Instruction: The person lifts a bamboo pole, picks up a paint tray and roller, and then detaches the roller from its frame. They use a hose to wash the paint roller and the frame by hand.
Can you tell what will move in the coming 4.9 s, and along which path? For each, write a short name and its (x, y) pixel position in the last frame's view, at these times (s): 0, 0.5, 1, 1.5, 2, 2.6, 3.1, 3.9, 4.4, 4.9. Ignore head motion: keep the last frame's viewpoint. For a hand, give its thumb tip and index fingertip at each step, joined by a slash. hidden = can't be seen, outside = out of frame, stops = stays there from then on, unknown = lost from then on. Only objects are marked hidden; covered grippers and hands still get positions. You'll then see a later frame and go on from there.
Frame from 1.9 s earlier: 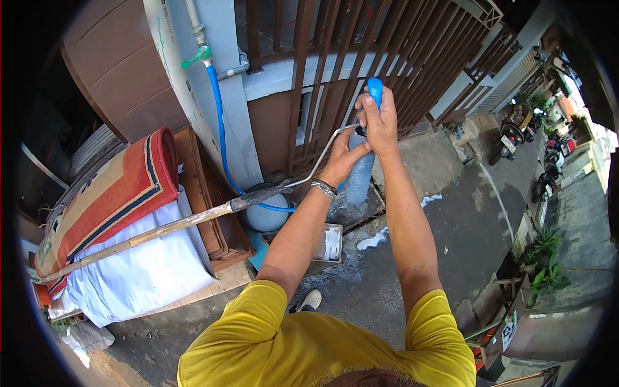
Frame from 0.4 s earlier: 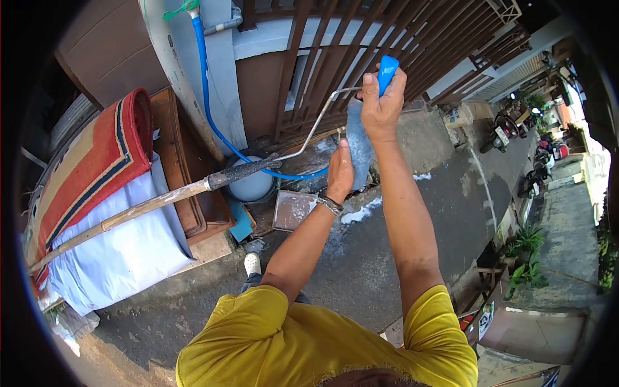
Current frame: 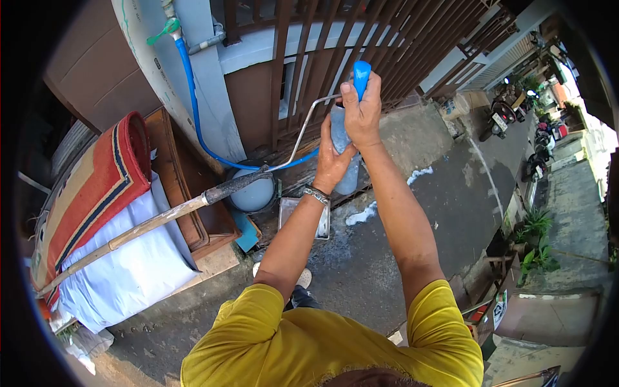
blue paint roller on a bamboo pole: (342, 145) (329, 137) (348, 152) (347, 148) (357, 151) (355, 149) (353, 156) (342, 143) (341, 136) (340, 142)
blue water hose: (361, 79) (342, 89) (361, 93) (381, 182) (414, 240) (405, 236) (406, 222) (392, 239) (397, 253) (391, 264)
left hand: (357, 141)/(343, 121) (347, 117)/(342, 106) (352, 118)/(341, 105) (354, 118)/(343, 112) (365, 135)/(354, 112) (364, 122)/(350, 110) (364, 111)/(359, 102) (361, 170)/(356, 158) (367, 174)/(355, 159) (355, 157)/(353, 163)
right hand: (344, 84)/(355, 74) (330, 100)/(340, 86) (363, 78)/(349, 65) (382, 147)/(383, 140) (400, 157)/(403, 156) (386, 154)/(390, 154) (387, 131)/(394, 131) (368, 161)/(374, 161) (380, 188)/(384, 187) (376, 196)/(381, 195)

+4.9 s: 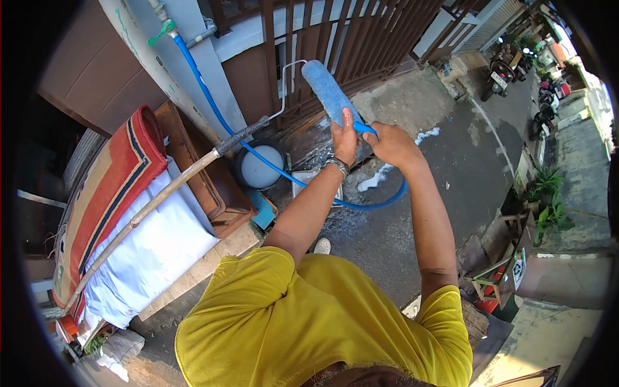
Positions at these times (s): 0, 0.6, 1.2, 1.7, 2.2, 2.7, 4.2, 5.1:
blue paint roller on a bamboo pole: (332, 99) (330, 93) (333, 98) (335, 100) (338, 89) (346, 96) (348, 93) (349, 86)
blue water hose: (393, 199) (390, 197) (390, 202) (389, 207) (392, 190) (383, 195) (365, 198) (351, 193)
left hand: (346, 109)/(347, 117) (356, 107)/(347, 104) (357, 116)/(349, 112) (352, 107)/(341, 101) (355, 123)/(335, 95) (354, 111)/(338, 76) (351, 114)/(337, 76) (349, 109)/(339, 73)
right hand: (368, 136)/(373, 136) (367, 136)/(373, 137) (367, 138)/(373, 137) (368, 137)/(373, 135) (368, 124)/(374, 125) (360, 118)/(366, 119) (352, 114)/(362, 118) (339, 107)/(348, 107)

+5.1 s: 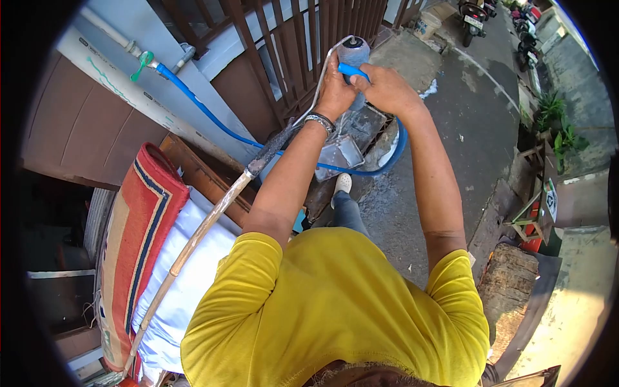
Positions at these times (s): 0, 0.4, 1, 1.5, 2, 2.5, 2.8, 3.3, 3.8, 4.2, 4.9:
blue paint roller on a bamboo pole: (354, 58) (346, 55) (351, 60) (357, 69) (364, 56) (364, 57) (371, 69) (375, 68) (371, 72) (365, 76) (355, 76)
blue water hose: (393, 160) (396, 153) (407, 151) (440, 147) (450, 141) (447, 146) (446, 149) (447, 148) (445, 141) (429, 149) (403, 176)
left hand: (361, 80)/(339, 49) (353, 74)/(339, 52) (361, 82)/(338, 53) (365, 53)/(333, 41) (380, 50)/(364, 40) (373, 49)/(365, 44) (394, 79)/(371, 57) (397, 79)/(381, 61) (394, 89)/(367, 60) (384, 94)/(358, 69) (368, 70)/(349, 68)
right hand: (356, 78)/(362, 77) (357, 74)/(361, 70) (367, 80)/(370, 78) (397, 57)/(402, 61) (395, 45)/(402, 48) (397, 57)/(403, 57) (396, 63)/(401, 62) (399, 62)/(403, 60) (390, 60)/(400, 61) (391, 71)/(396, 74) (387, 107)/(391, 109)

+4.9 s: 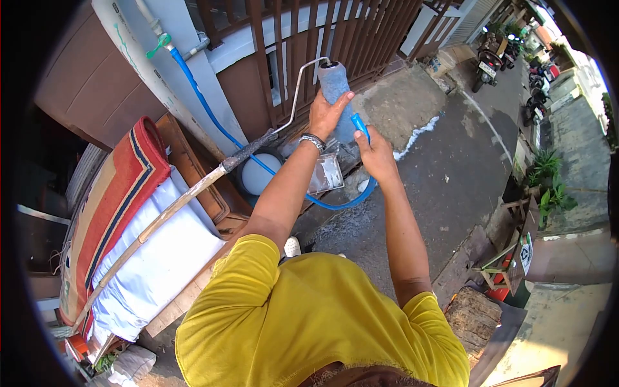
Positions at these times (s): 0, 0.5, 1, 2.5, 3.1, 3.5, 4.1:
blue paint roller on a bamboo pole: (339, 100) (333, 101) (330, 98) (323, 100) stops
blue water hose: (360, 199) (365, 210) (366, 201) (375, 191) (382, 187) (386, 174) (375, 160)
left hand: (351, 96)/(336, 91) (352, 111)/(340, 104) (352, 115)/(346, 113) (354, 117)/(349, 118) (339, 114)/(342, 115) (338, 110)/(333, 105) (333, 97)/(334, 103)
right hand: (357, 133)/(363, 136) (361, 137)/(367, 143) (361, 137)/(367, 142) (357, 119)/(370, 127) (358, 112)/(371, 119) (353, 98)/(368, 102) (339, 83)/(357, 86)

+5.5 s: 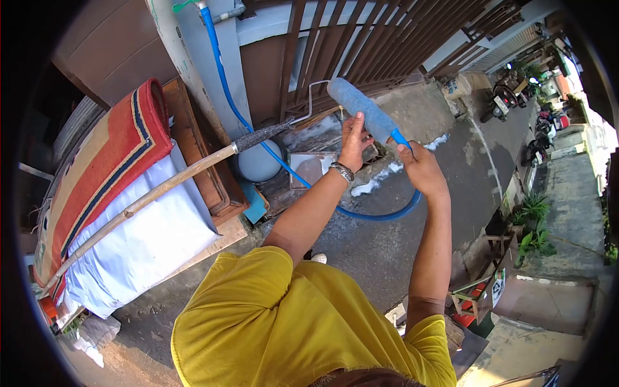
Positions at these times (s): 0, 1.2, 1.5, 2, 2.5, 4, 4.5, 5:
blue water hose: (397, 214) (418, 221) (417, 239) (428, 234) (432, 227) stops
left hand: (360, 115)/(362, 119) (416, 234)/(419, 230) (380, 194)/(379, 181) (388, 152)/(400, 117) (377, 141)/(391, 116) (395, 130)/(391, 98) (390, 133)/(385, 93) (357, 199)/(351, 168)
right hand: (401, 145)/(407, 156) (414, 237)/(407, 219) (418, 247)/(413, 231) (430, 240)/(425, 225) (434, 232)/(429, 217) stops

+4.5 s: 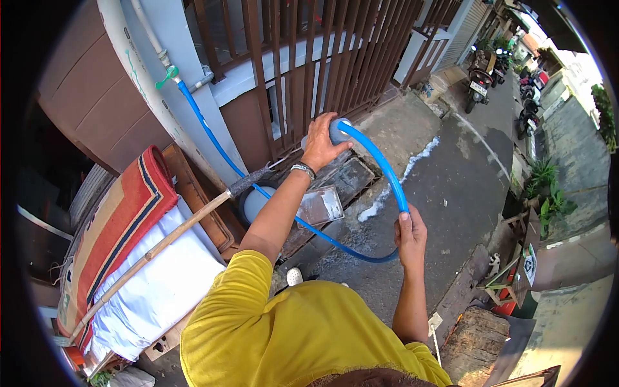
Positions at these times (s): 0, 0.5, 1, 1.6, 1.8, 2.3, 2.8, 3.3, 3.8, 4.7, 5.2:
blue water hose: (403, 209) (403, 209) (406, 207) (405, 202) (403, 202) (393, 195) (387, 195) (386, 196) (391, 202) stops
left hand: (350, 146)/(334, 114) (339, 212)/(326, 186) (331, 219)/(323, 202) (330, 175)/(324, 166) (308, 148)/(312, 151) (304, 137)/(312, 134) (301, 135)/(308, 139) (299, 146)/(310, 150) (309, 132)/(312, 144) (308, 139)/(318, 137) (304, 145)/(319, 146)
right hand: (403, 212)/(399, 203) (404, 211)/(398, 204) (406, 209)/(400, 202) (406, 204)/(400, 196) (403, 204)/(399, 196) (392, 197)/(390, 191) (385, 197)/(385, 191) (384, 199)/(384, 193) (389, 204)/(388, 197) stops

